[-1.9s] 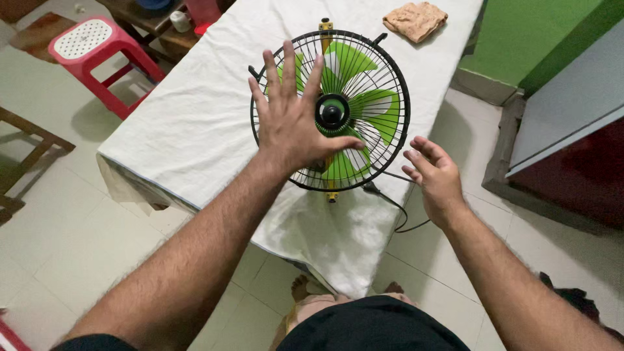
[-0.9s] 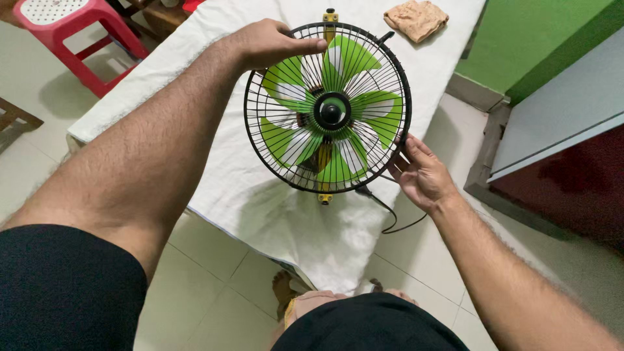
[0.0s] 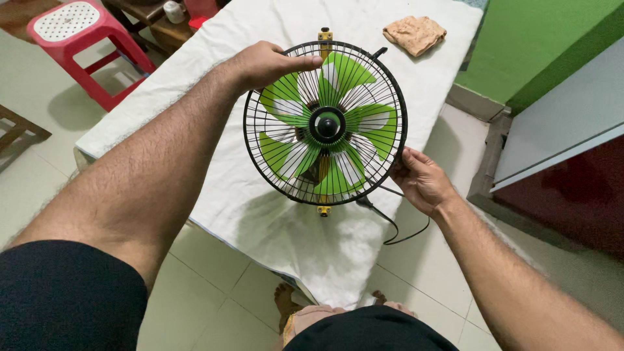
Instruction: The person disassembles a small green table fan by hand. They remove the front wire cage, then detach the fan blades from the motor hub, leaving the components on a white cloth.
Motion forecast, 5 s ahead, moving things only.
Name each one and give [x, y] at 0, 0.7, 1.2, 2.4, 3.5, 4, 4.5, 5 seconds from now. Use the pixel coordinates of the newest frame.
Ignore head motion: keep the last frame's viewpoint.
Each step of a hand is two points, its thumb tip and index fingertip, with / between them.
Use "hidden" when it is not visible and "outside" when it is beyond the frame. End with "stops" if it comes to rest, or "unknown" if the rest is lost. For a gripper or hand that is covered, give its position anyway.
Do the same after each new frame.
black wire front fan cage: [326, 123] [327, 122] [329, 123] [333, 126] [326, 110] stops
left hand: [316, 65]/[288, 67] [317, 62]/[285, 61] [317, 62]/[285, 61] [318, 54]/[270, 21] [352, 151]/[356, 146] [355, 149]/[358, 147] stops
right hand: [406, 149]/[397, 148] [407, 151]/[397, 150] [407, 151]/[398, 150] [422, 144]/[403, 146] [395, 142]/[392, 134] stops

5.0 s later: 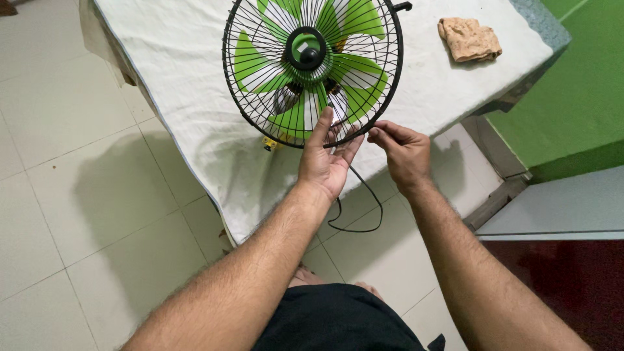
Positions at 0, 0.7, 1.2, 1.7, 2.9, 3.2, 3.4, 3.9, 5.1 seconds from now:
right hand: [376, 131]/[374, 123] [376, 134]/[373, 126] [376, 133]/[373, 127] [376, 135]/[374, 128] [373, 138]/[372, 133] [372, 139]/[372, 132] [372, 139]/[371, 133] [372, 141]/[371, 134] [394, 126]/[372, 136]

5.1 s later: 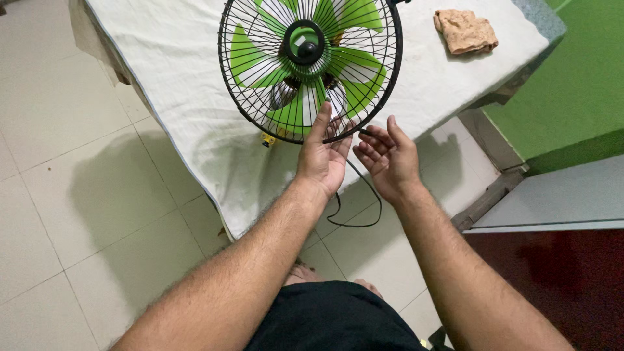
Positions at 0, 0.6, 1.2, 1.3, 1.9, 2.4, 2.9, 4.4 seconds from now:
black wire front fan cage: [309, 49] [309, 48] [309, 47] [307, 46] [312, 57] [315, 59] [313, 57] [313, 64]
left hand: [323, 109]/[336, 112] [321, 108]/[335, 110] [318, 111]/[339, 121] [316, 121]/[334, 130] [222, 113]/[231, 117] [238, 78]/[229, 43] [235, 86]/[226, 42] [237, 87]/[219, 35]
right hand: [393, 121]/[371, 132] [371, 128]/[364, 130] [367, 120]/[359, 124] [364, 119]/[358, 123] [367, 130]/[366, 126] [375, 141]/[380, 128] [377, 134]/[380, 124] [373, 137]/[377, 130]

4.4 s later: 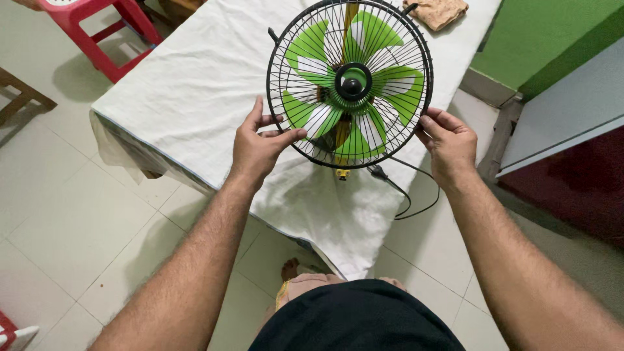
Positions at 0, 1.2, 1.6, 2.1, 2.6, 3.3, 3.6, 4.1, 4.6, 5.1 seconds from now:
black wire front fan cage: [351, 82] [352, 95] [357, 102] [347, 107] [350, 109] [356, 104] [356, 102] [355, 101] [356, 104] [356, 106]
left hand: [302, 131]/[259, 97] [268, 132]/[299, 140] [266, 125]/[302, 130] [289, 127]/[309, 115] [299, 133]/[311, 120] [301, 136]/[309, 120] stops
right hand: [426, 118]/[424, 110] [336, 187]/[330, 186] [333, 185]/[331, 181] [330, 185]/[331, 179] [330, 186]/[331, 181] [337, 189]/[331, 182] [336, 185]/[330, 185] [334, 185]/[324, 185] [337, 187]/[331, 186] [340, 188]/[334, 186]

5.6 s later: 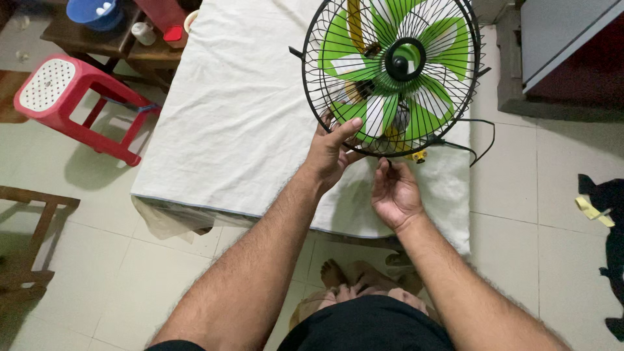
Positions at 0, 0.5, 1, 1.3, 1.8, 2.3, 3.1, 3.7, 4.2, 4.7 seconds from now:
black wire front fan cage: [394, 66] [392, 66] [390, 67] [389, 65] [389, 65] [389, 65] [386, 62] stops
right hand: [396, 160]/[391, 160] [402, 163]/[393, 160] [391, 165]/[388, 159] [390, 166]/[388, 160] [389, 169]/[387, 164] [387, 170]/[385, 161] [382, 169]/[379, 161] [368, 169]/[369, 164] [365, 165]/[363, 161] [370, 168]/[366, 163]

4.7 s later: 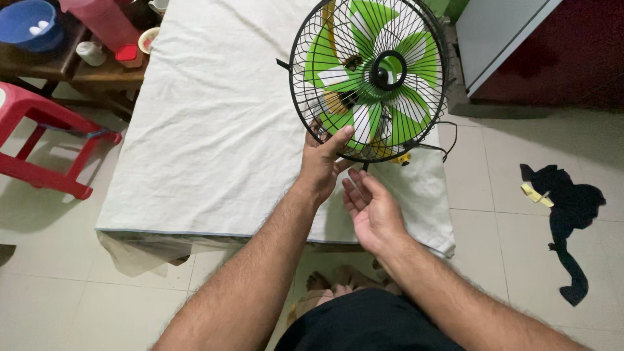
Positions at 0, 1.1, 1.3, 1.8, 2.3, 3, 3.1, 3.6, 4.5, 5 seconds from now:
black wire front fan cage: [372, 74] [371, 72] [370, 73] [382, 65] [386, 57] [352, 29] [345, 11] outside [345, 45] [199, 24]
left hand: [350, 131]/[338, 115] [345, 126]/[303, 106] [344, 123]/[305, 105] [353, 122]/[315, 96] [314, 96]/[308, 84] [247, 71]/[243, 24] [240, 61]/[238, 17] outside [243, 21]/[249, 35] [90, 55]/[103, 53]
right hand: [366, 177]/[361, 172] [441, 63]/[440, 46] [434, 71]/[434, 55] [453, 61]/[449, 46] [472, 53]/[474, 38] [462, 47]/[455, 12] [458, 32]/[447, 9] outside [450, 2]/[434, 21] [310, 11]/[305, 4]

